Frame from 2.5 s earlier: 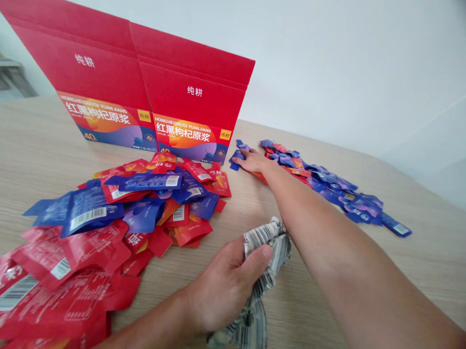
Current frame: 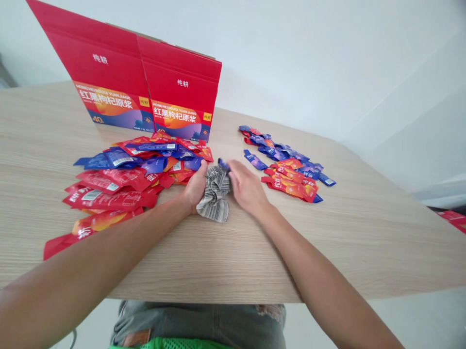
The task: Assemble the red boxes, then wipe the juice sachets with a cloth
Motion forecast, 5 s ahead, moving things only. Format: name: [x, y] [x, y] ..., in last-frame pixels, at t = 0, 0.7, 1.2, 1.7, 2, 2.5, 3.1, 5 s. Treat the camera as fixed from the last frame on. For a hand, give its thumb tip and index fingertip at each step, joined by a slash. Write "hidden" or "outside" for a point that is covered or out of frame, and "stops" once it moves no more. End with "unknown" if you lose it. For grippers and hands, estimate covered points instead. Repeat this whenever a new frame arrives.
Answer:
blue juice sachet: [224, 168] [224, 180] [219, 180] [222, 183] [223, 180] [218, 180] [229, 181] hidden
blue juice sachet: [255, 160] [255, 160] [255, 160] [255, 160] [255, 160] [255, 160] [255, 160] [241, 156]
left hand: [208, 160]/[232, 166] [213, 152]/[230, 161] [214, 149]/[230, 159] unknown
right hand: [233, 173]/[225, 160] [233, 174]/[222, 173] [216, 184]/[216, 174] [227, 181]/[216, 172] [229, 178]/[223, 170] [222, 191]/[214, 179] [233, 173]/[228, 165] [247, 161]/[248, 158]

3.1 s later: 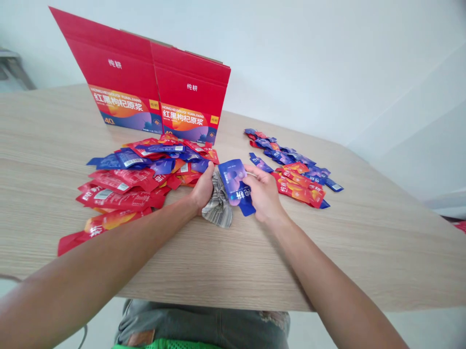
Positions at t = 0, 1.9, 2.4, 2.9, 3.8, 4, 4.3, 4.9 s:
grey striped cloth: [218, 201] [227, 198] [228, 198] [221, 195] [218, 199] [217, 202] [216, 201] [215, 199]
blue juice sachet: [260, 163] [248, 162] [241, 169] [239, 160] [234, 174] [230, 179] [215, 176] [212, 179]
left hand: [214, 164]/[242, 166] [224, 169]/[243, 172] [229, 169]/[249, 169] [218, 165]/[240, 167] [212, 162]/[241, 160] [214, 163]/[239, 161] [207, 159]/[230, 159] [202, 158]/[230, 156]
right hand: [240, 177]/[235, 168] [252, 165]/[253, 162] [248, 180]/[245, 172] [241, 172]/[241, 160] [244, 176]/[235, 161] [241, 178]/[236, 164] [217, 186]/[214, 174] [222, 191]/[207, 182]

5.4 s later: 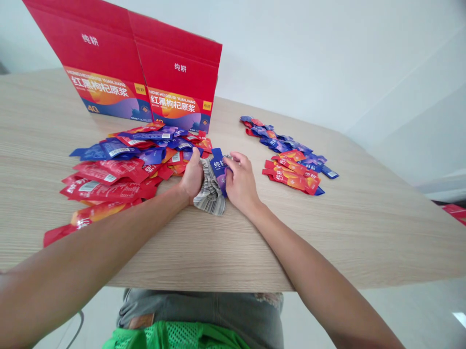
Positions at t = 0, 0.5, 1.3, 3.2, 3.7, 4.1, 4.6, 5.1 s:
grey striped cloth: [210, 192] [207, 190] [208, 189] [219, 185] [218, 185] [212, 193] stops
red juice sachet: hidden hidden hidden hidden [269, 168] [216, 162] [211, 168] [223, 166]
left hand: [199, 147]/[229, 147] [196, 145]/[224, 146] [216, 154]/[231, 154] [215, 157]/[236, 160] [215, 156]/[236, 160] [207, 150]/[235, 149] [203, 148]/[231, 148] [204, 147]/[235, 148]
right hand: [226, 169]/[218, 160] [211, 178]/[205, 168] [222, 195]/[205, 183] unknown

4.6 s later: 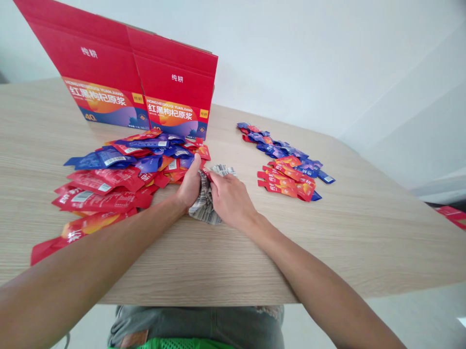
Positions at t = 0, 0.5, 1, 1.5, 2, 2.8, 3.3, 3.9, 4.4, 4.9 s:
grey striped cloth: [206, 199] [208, 198] [205, 198] [207, 198] [207, 199] [209, 197] [213, 195] stops
red juice sachet: [208, 175] [220, 173] [208, 172] [224, 173] [210, 173] [228, 170] [177, 136] [165, 136] hidden hidden
red juice sachet: [277, 179] [277, 179] [277, 179] [277, 179] [277, 179] [277, 179] [277, 179] [271, 177] [267, 175] [269, 168]
left hand: [200, 155]/[228, 155] [201, 155]/[232, 155] [200, 155]/[226, 153] [203, 152]/[236, 153] [200, 156]/[228, 150] [201, 153]/[238, 156] unknown
right hand: [212, 184]/[202, 178] [223, 178]/[218, 167] [213, 188]/[201, 171] [228, 169]/[227, 158] [213, 185]/[207, 172] [232, 167]/[231, 158] [182, 138]/[186, 127] [229, 156]/[226, 150] [274, 182]/[271, 172] [275, 173]/[268, 171]

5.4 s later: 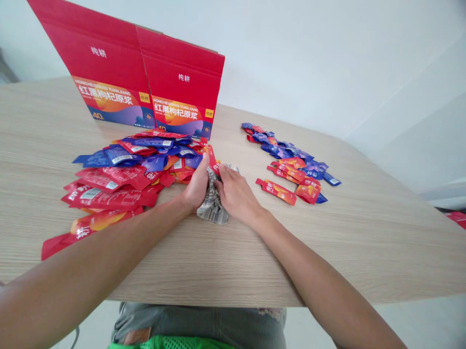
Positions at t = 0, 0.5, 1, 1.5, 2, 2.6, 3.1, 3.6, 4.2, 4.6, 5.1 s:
red juice sachet: [214, 165] [214, 176] [222, 173] [213, 171] [224, 180] [215, 172] [228, 184] [220, 181] [214, 177] [228, 178] [162, 132]
left hand: [208, 150]/[233, 149] [207, 149]/[235, 153] [209, 147]/[238, 154] [206, 146]/[234, 153] [207, 148]/[239, 157] [210, 148]/[234, 151] [210, 147]/[239, 157] [209, 145]/[236, 152] [205, 153]/[233, 153] [208, 153]/[237, 155] unknown
right hand: [215, 182]/[215, 168] [222, 186]/[209, 174] [226, 178]/[220, 168] [219, 187]/[213, 178] [232, 174]/[223, 166] [218, 184]/[215, 174] [228, 172]/[220, 175] [226, 179]/[218, 174] [217, 188]/[213, 185] [229, 169]/[225, 154] [175, 136]/[178, 121]

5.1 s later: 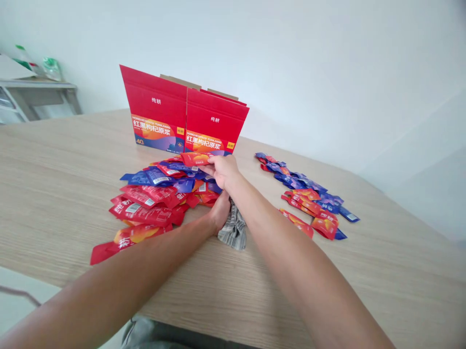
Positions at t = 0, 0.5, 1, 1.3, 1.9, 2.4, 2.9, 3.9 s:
red juice sachet: [195, 159] [182, 158] stops
red juice sachet: [299, 224] [299, 224] [283, 211] [270, 193] [240, 193] [241, 201] [248, 205] [257, 208]
right hand: [205, 163]/[209, 151] [230, 175]/[229, 168] [289, 221]/[281, 214] [268, 198]/[260, 196] [239, 202]/[236, 190] [240, 210]/[229, 202] [249, 203]/[245, 191] [252, 197]/[247, 196]

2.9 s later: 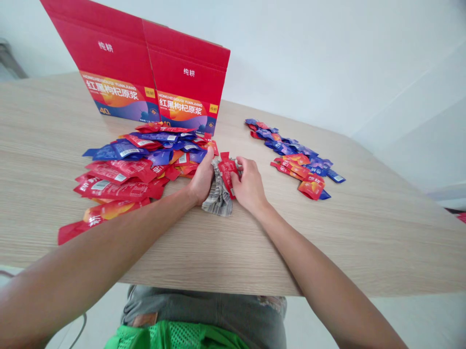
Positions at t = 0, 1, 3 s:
red juice sachet: [228, 173] [232, 173] [218, 169]
right hand: [233, 172]/[230, 160] [234, 164]/[230, 165] [220, 181]/[214, 179]

